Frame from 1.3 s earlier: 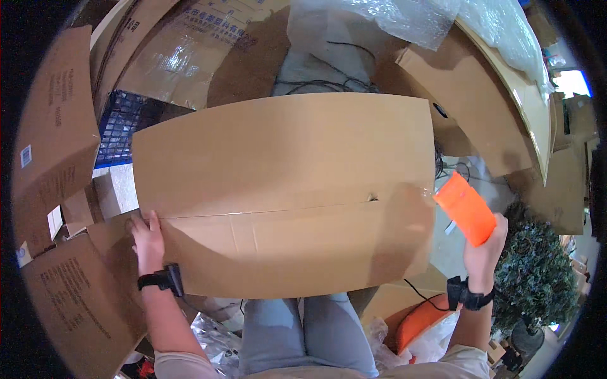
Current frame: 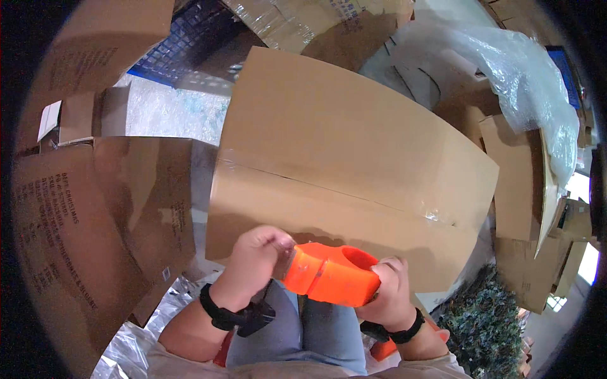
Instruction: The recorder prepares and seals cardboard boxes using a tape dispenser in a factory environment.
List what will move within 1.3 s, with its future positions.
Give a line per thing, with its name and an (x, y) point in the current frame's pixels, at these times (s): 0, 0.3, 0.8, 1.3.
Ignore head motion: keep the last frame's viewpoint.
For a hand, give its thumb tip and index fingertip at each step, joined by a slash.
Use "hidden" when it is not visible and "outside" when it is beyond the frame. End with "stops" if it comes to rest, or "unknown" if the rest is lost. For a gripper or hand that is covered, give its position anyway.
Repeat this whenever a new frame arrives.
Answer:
orange tape dispenser: (330, 274) (359, 254) (342, 236) (339, 236)
left hand: (283, 236)/(289, 241) (200, 171)/(207, 179) (210, 169)/(199, 150) (227, 156)/(224, 152)
right hand: (353, 287)/(374, 267) (374, 270)/(393, 253) (360, 251)/(381, 229) (365, 249)/(382, 231)

